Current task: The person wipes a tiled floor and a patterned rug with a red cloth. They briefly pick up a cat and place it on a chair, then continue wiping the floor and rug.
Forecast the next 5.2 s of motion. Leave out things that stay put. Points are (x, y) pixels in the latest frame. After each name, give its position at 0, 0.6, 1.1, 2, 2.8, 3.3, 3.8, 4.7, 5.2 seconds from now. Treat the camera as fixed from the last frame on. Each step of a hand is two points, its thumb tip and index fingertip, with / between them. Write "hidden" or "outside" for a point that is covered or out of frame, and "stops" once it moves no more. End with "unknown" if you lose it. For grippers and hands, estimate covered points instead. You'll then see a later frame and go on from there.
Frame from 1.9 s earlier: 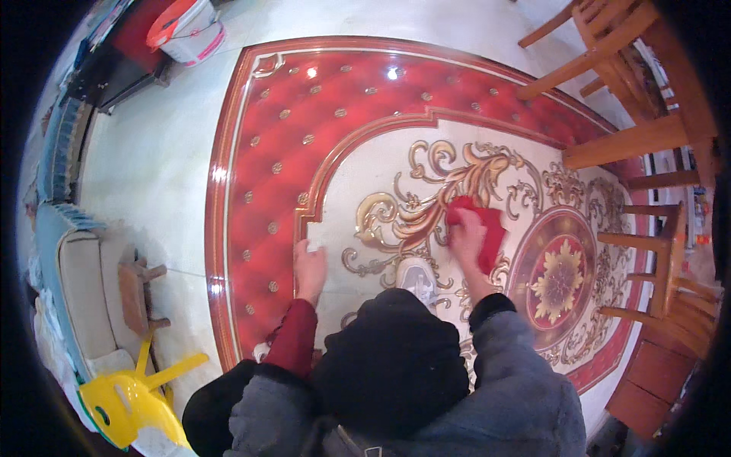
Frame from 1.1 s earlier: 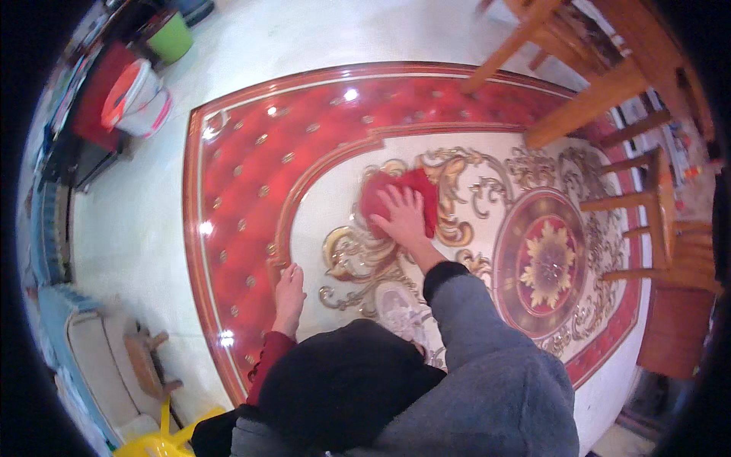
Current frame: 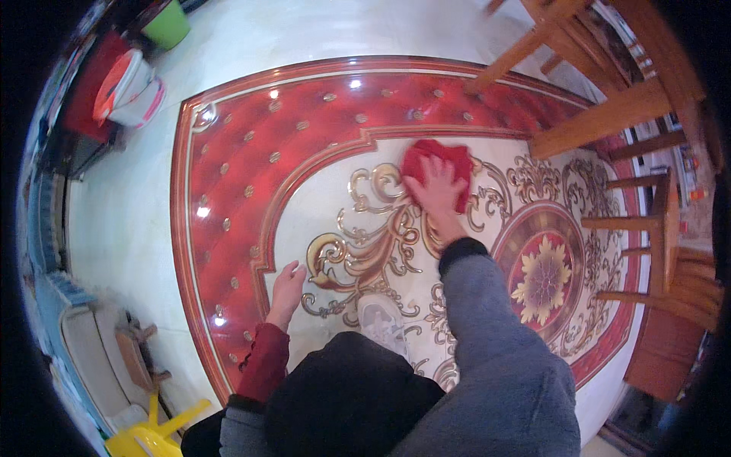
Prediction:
red cloth: (437, 174) (305, 262) (274, 293) (345, 256) (507, 242) (471, 286) (514, 403) (512, 273) (451, 247)
left hand: (300, 267)/(295, 264) (237, 321)/(249, 325) (276, 373)/(279, 372) (278, 364)/(283, 358) (393, 329)/(379, 314) (437, 393)/(408, 375) (501, 438)/(496, 398) (487, 306)/(475, 272) (448, 320)/(428, 299)
right hand: (406, 182)/(424, 160) (302, 296)/(290, 268) (279, 308)/(263, 299) (360, 282)/(342, 268) (490, 265)/(497, 242) (493, 270)/(479, 261) (554, 364)/(520, 380) (520, 274)/(519, 242) (443, 291)/(437, 254)

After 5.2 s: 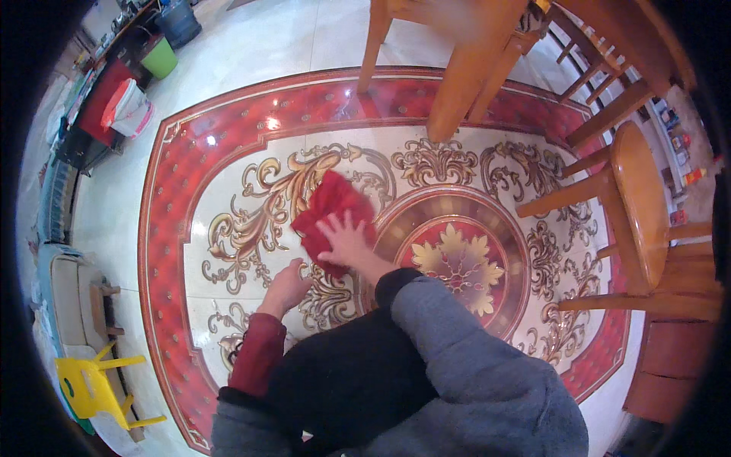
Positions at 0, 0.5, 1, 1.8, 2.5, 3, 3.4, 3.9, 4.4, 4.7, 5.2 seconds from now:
red cloth: (333, 219) (370, 202) (417, 219) (391, 137) (362, 201) (413, 110) (372, 123) (377, 180) (496, 292) (417, 208) (354, 234)
left hand: (309, 281)/(297, 258) (340, 255)/(329, 229) (339, 238)/(319, 213) (344, 245)/(318, 216) (334, 236)/(317, 216) (337, 243)/(319, 219) (336, 242)/(318, 220) (334, 252)/(327, 245) (345, 268)/(335, 264) (334, 266)/(321, 257) (323, 241)/(307, 222)
right hand: (322, 260)/(320, 225) (369, 228)/(369, 202) (408, 236)/(416, 215) (385, 154)/(399, 137) (362, 233)/(354, 203) (407, 108)/(420, 97) (353, 126)/(364, 113) (369, 201)/(369, 178) (480, 281)/(501, 278) (400, 223)/(409, 200) (364, 263)/(349, 243)

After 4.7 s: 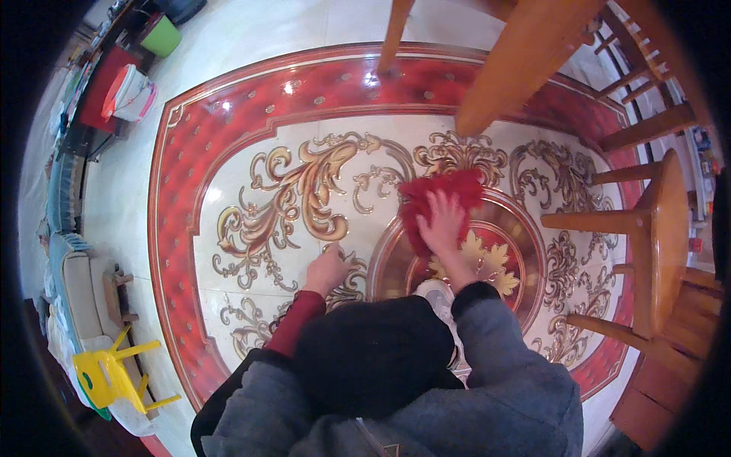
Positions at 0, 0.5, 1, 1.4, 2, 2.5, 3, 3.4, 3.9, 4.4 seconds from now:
red cloth: (439, 206) (370, 229) (505, 355) (474, 223) (516, 263) (514, 273) (545, 206) (550, 198) stops
wooden chair with slatted back: (667, 251) (667, 251) (667, 251) (667, 251) (667, 251) (667, 251) (667, 251) (658, 262) (647, 339) (618, 397)
left hand: (347, 263)/(335, 252) (336, 239)/(321, 217) (427, 254)/(421, 239) (396, 243)/(389, 240) (402, 202)/(392, 184) (517, 253)/(518, 226) (558, 193)/(548, 166) (643, 223)/(626, 199) (627, 347)/(625, 316) (569, 194)/(573, 178)
right hand: (419, 220)/(430, 196) (379, 259)/(364, 239) (498, 345)/(517, 347) (452, 247)/(459, 223) (502, 275)/(515, 259) (504, 280)/(517, 266) (579, 235)/(594, 227) (631, 314)/(630, 289) (607, 401)/(611, 376) (574, 440)/(579, 423)

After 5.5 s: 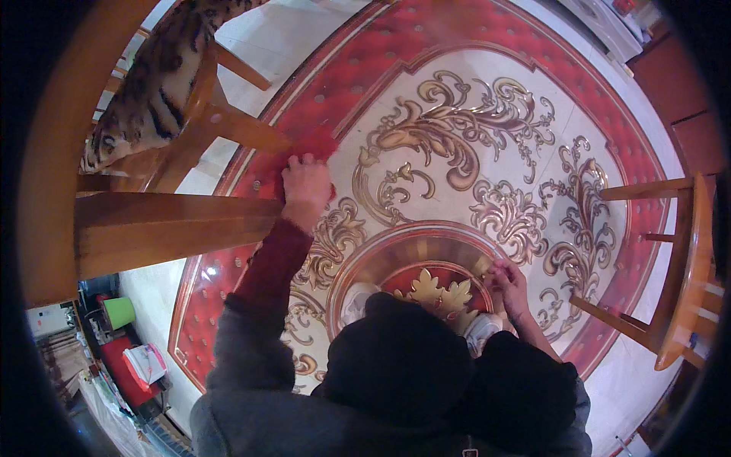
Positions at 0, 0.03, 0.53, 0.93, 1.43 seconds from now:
red cloth: (310, 160) (302, 158) (404, 195) (336, 196) (349, 266)
left hand: (322, 185)/(320, 178) (313, 185)/(309, 177) (416, 204)/(416, 193) (338, 207)/(344, 189) (342, 262)/(334, 246)
right hand: (497, 270)/(495, 264) (497, 271)/(495, 264) (463, 257)/(460, 255) (471, 275)/(468, 267) (461, 326)/(459, 310)

